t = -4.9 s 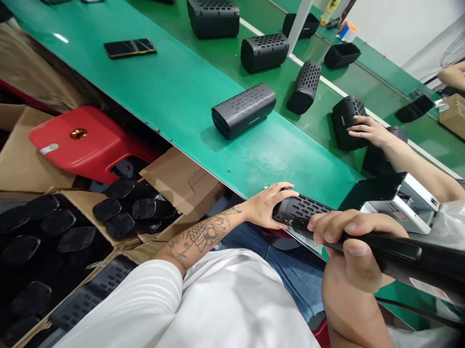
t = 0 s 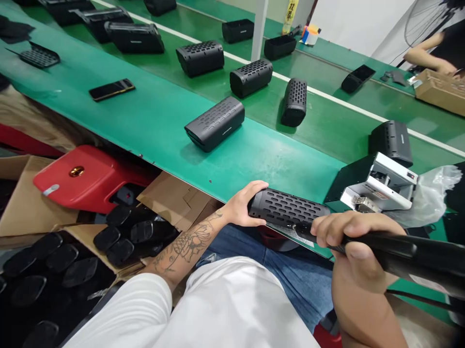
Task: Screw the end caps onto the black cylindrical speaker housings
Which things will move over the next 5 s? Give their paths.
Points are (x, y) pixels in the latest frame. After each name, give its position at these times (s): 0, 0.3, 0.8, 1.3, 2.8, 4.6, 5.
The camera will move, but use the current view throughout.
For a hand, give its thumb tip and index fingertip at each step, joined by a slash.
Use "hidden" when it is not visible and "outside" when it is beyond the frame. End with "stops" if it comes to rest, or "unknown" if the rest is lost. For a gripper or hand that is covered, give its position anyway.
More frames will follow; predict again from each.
black electric screwdriver: (392, 254) (370, 240) (359, 235) (455, 210) (320, 225) (329, 207) (337, 196)
black cylindrical speaker housing: (289, 212) (286, 211) (285, 211) (293, 214) (284, 213) (291, 98) (297, 106)
black cylindrical speaker housing: (251, 76) (251, 76) (251, 76) (251, 76) (251, 76) (251, 76) (291, 34)
left hand: (264, 227)/(268, 185) (266, 226)/(269, 185) (265, 226)/(267, 181) (267, 231)/(267, 184) (272, 230)/(276, 187) (285, 94)/(275, 89) (274, 98)/(261, 73)
right hand: (347, 248)/(350, 240) (313, 232)/(323, 233) (310, 232)/(320, 231) (436, 187)/(448, 200) (267, 230)/(275, 222) (320, 215)/(305, 211) (303, 183)/(294, 178)

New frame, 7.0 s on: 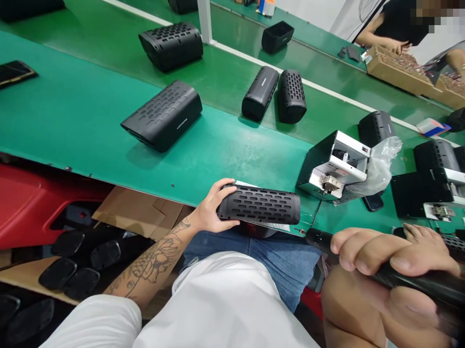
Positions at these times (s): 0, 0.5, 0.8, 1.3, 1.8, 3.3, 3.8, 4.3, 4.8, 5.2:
black electric screwdriver: (408, 234) (380, 255) (367, 233) (370, 249) (403, 181) (324, 244) (412, 182) (369, 229) (266, 237) (268, 244)
left hand: (238, 222)/(235, 189) (239, 223)/(237, 188) (240, 225)/(237, 189) (240, 224)/(238, 187) (241, 225)/(238, 187) (241, 224)/(241, 186) (245, 229)/(241, 184) (245, 228)/(243, 185) (247, 227)/(249, 185) (248, 226)/(249, 185)

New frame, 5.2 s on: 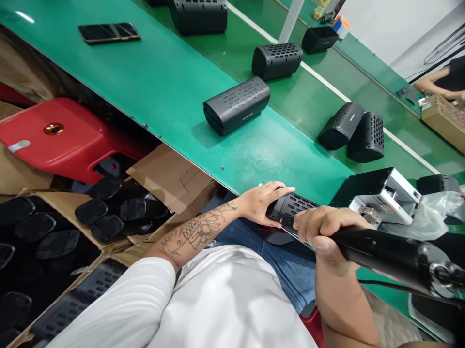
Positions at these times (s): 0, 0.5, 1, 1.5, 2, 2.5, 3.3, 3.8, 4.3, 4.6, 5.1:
black electric screwdriver: (374, 249) outside outside outside outside (447, 273) (456, 274) outside outside (426, 260) (416, 254)
black cylindrical speaker housing: (299, 215) (294, 214) (298, 225) (304, 206) (303, 206) (304, 206) (304, 205) (307, 210) (302, 209) stops
left hand: (280, 227)/(294, 190) (278, 246)/(276, 214) (285, 238)/(320, 229) (302, 226)/(317, 194) (303, 226)/(318, 193) (303, 226)/(318, 194) (304, 226)/(319, 194) (294, 217)/(310, 194) (273, 218)/(284, 178) stops
right hand: (311, 239)/(322, 237) outside (457, 219)/(451, 231) (448, 278)/(441, 272) (407, 249)/(410, 257) (402, 258)/(412, 259) (414, 258)/(411, 252) (453, 214)/(444, 227) (447, 288)/(428, 260) (383, 246)/(379, 242) (378, 238)/(377, 237)

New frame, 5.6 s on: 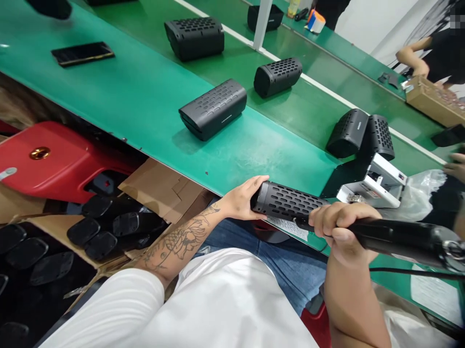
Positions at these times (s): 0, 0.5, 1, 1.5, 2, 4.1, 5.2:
black electric screwdriver: (389, 238) outside (424, 218) (347, 229) (327, 240) (386, 239) (454, 218)
black cylindrical speaker housing: (290, 204) (293, 205) (292, 206) (279, 205) (280, 204) (355, 112) (355, 112)
black cylindrical speaker housing: (214, 109) (214, 109) (214, 109) (214, 109) (214, 109) (214, 107) (291, 215)
left hand: (264, 218)/(269, 178) (263, 217)/(268, 180) (264, 221)/(269, 181) (269, 223)/(271, 179) (270, 225)/(274, 183) (236, 123)/(219, 84) (290, 213)/(301, 199)
right hand: (328, 230)/(339, 230) (431, 187)/(433, 200) unknown

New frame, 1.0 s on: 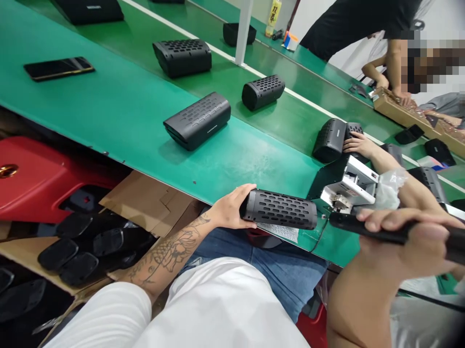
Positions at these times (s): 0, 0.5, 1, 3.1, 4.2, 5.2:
black electric screwdriver: (384, 212) (314, 227) (301, 239) (361, 234) (415, 210) (422, 267)
black cylindrical speaker housing: (278, 210) (267, 209) (268, 209) (324, 127) stops
black cylindrical speaker housing: (198, 120) (198, 120) (198, 120) (200, 119) (280, 219) (280, 210)
left hand: (255, 227)/(257, 187) (259, 228)/(258, 185) (260, 231)/(262, 189) (223, 133)/(205, 98) (278, 217)/(289, 202) (268, 216)/(283, 203)

